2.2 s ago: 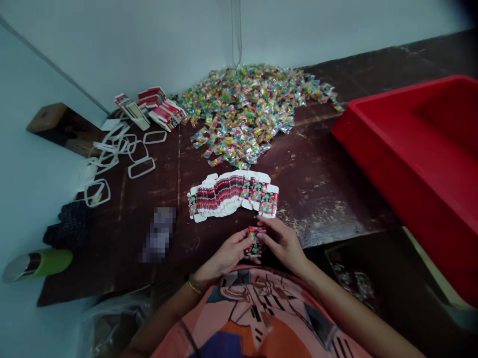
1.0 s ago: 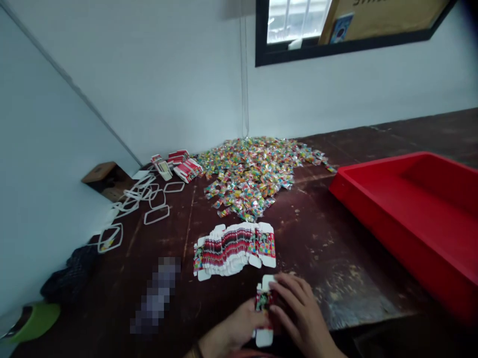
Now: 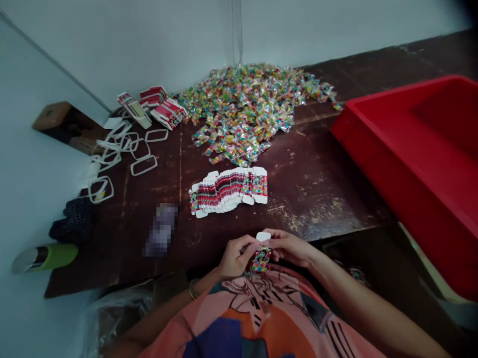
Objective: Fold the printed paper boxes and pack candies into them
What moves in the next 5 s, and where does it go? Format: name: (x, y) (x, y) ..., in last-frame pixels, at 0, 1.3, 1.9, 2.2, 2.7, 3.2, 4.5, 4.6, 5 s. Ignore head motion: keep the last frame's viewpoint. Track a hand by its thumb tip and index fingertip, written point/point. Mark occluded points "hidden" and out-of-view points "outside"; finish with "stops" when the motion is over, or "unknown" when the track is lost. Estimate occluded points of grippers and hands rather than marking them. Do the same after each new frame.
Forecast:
colorful printed paper box: (261, 255) (228, 248) (254, 228) (250, 231) (248, 232) (249, 233) hidden hidden hidden
colorful printed paper box: (259, 185) (259, 185) (259, 185) (259, 185) (259, 185) (259, 185) (260, 182) (257, 184) (251, 225)
small clear candy packet: hidden (278, 163) (260, 219) hidden hidden hidden hidden hidden hidden
left hand: (260, 247)/(261, 243) (228, 258)/(231, 250) (262, 239)/(261, 225) (253, 228)/(258, 223) (251, 223)/(259, 221) (252, 235)/(259, 225) (247, 216)/(254, 214) (243, 216)/(252, 214) (260, 233)/(261, 225)
right hand: (265, 244)/(262, 243) (276, 171)/(272, 164) (270, 222)/(268, 216) (258, 218)/(252, 217) (256, 223)/(249, 223) (256, 223)/(251, 223) (266, 203)/(261, 189) (263, 203)/(254, 199) (257, 225)/(250, 217)

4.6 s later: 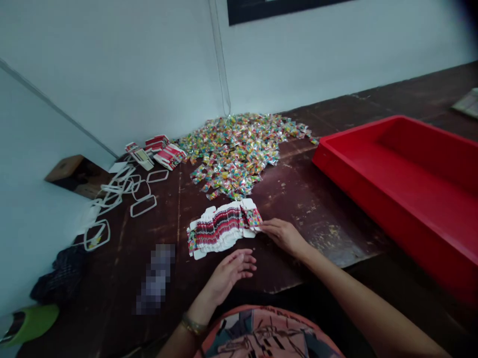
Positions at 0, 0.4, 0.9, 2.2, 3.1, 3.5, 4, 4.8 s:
colorful printed paper box: (253, 219) (250, 264) (249, 266) (260, 298) (239, 274) (253, 260) (239, 263) (250, 269)
small clear candy packet: hidden hidden hidden hidden (278, 221) (270, 285) (272, 294) hidden
left hand: (243, 254)/(252, 250) (261, 272)/(261, 262) unknown
right hand: (261, 237)/(253, 233) (257, 263)/(249, 254) (258, 269)/(258, 270) (263, 284)/(252, 282) (282, 229)/(278, 216) (283, 280)/(276, 282) (282, 299)/(269, 284) (259, 259)/(257, 254)

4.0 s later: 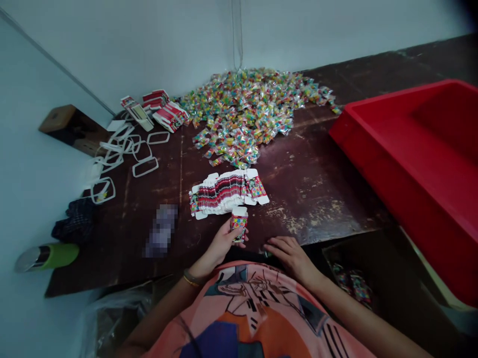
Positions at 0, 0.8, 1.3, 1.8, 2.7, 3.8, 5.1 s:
colorful printed paper box: (238, 226) (249, 231) (248, 228) hidden hidden hidden hidden
colorful printed paper box: (257, 189) (257, 189) (257, 189) (257, 189) (254, 240) (264, 257) (232, 243)
left hand: (245, 228)/(244, 222) (243, 220)/(257, 229) (249, 224)/(259, 219) (252, 232)/(258, 218) (258, 248)/(261, 242) (265, 249)/(264, 246) (228, 248)/(228, 239)
right hand: (275, 258)/(264, 246) (258, 223)/(256, 219) (255, 219)/(248, 217) (306, 242)/(300, 241) (253, 229)/(256, 223) (273, 246)/(268, 241) (272, 168)/(269, 165)

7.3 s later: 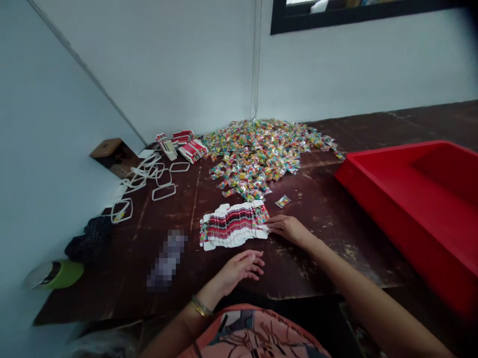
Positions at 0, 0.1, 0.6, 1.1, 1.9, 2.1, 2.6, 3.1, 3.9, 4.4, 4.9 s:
colorful printed paper box: (261, 216) (261, 216) (264, 214) (256, 270) (263, 298) (261, 299) (258, 301) (235, 292) (256, 264) (261, 263) (256, 266)
small clear candy packet: (283, 201) (283, 201) (283, 201) (283, 201) (283, 201) (283, 201) (283, 201) (285, 235) hidden hidden hidden
left hand: (256, 257)/(263, 256) (255, 256)/(263, 256) (257, 256)/(266, 256) (263, 276)/(267, 267) (263, 289)/(264, 284) (262, 284)/(262, 268) (262, 294)/(263, 265) (233, 291)/(238, 286) (255, 256)/(263, 260) (259, 264)/(267, 260) (258, 265)/(266, 255)
right hand: (269, 231)/(264, 226) (275, 230)/(270, 230) (270, 225)/(264, 221) (261, 264)/(260, 258) (270, 282)/(267, 279) (265, 287)/(263, 288) (267, 296)/(254, 288) (284, 267)/(280, 240) (270, 258)/(267, 252) (262, 263)/(259, 257) (263, 258)/(253, 251)

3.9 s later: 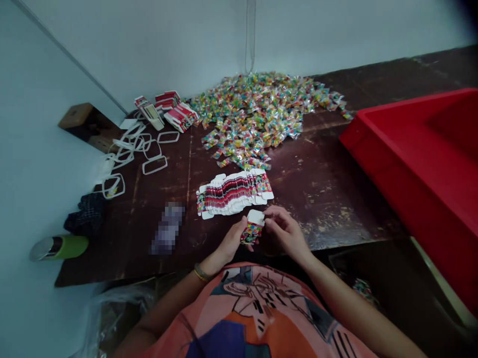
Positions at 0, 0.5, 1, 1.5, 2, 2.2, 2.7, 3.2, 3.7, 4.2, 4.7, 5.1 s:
colorful printed paper box: (264, 185) (264, 185) (264, 185) (264, 185) (258, 184) (258, 180) (256, 234) (253, 242) (263, 242) (264, 251) (260, 256) (253, 252)
left hand: (251, 222)/(259, 225) (255, 229)/(263, 225) (254, 230)/(263, 220) (260, 229)/(266, 221) (258, 231)/(264, 228) (256, 225)/(262, 223) (260, 244)/(266, 239) (262, 248)/(264, 242) (264, 241)/(259, 236) (261, 246)/(262, 240) (257, 250)/(266, 233) (259, 252)/(261, 230)
right hand: (266, 222)/(263, 218) (258, 228)/(255, 223) (259, 223)/(249, 218) (301, 227)/(291, 222) (262, 191)/(261, 186) (264, 192)/(263, 190) (258, 226)/(255, 218) (258, 240)/(259, 238) (269, 238)/(267, 235) (267, 247)/(265, 248) (261, 243)/(255, 243) (265, 220)/(256, 215)

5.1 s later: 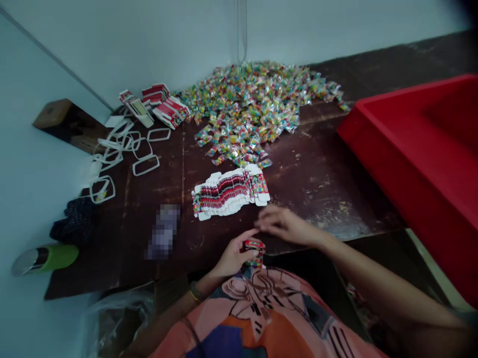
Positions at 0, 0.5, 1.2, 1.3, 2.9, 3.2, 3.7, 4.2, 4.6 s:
colorful printed paper box: (253, 253) (243, 229) (259, 236) (258, 236) (386, 296) hidden hidden hidden hidden
colorful printed paper box: (259, 186) (259, 186) (259, 186) (259, 186) (259, 186) (256, 183) (257, 236) (253, 236) (256, 251)
left hand: (259, 253)/(260, 228) (240, 232)/(241, 222) (261, 237)/(264, 224) (249, 224)/(262, 226) (259, 223)/(269, 217) (258, 224)/(265, 222) (260, 240)/(266, 232) (268, 247)/(261, 245) (256, 247)/(253, 236)
right hand: (264, 219)/(255, 214) (294, 217)/(290, 206) (266, 226)/(262, 222) (268, 224)/(263, 218) (311, 238)/(304, 236) (262, 190)/(251, 176) (263, 229)/(255, 222) unknown

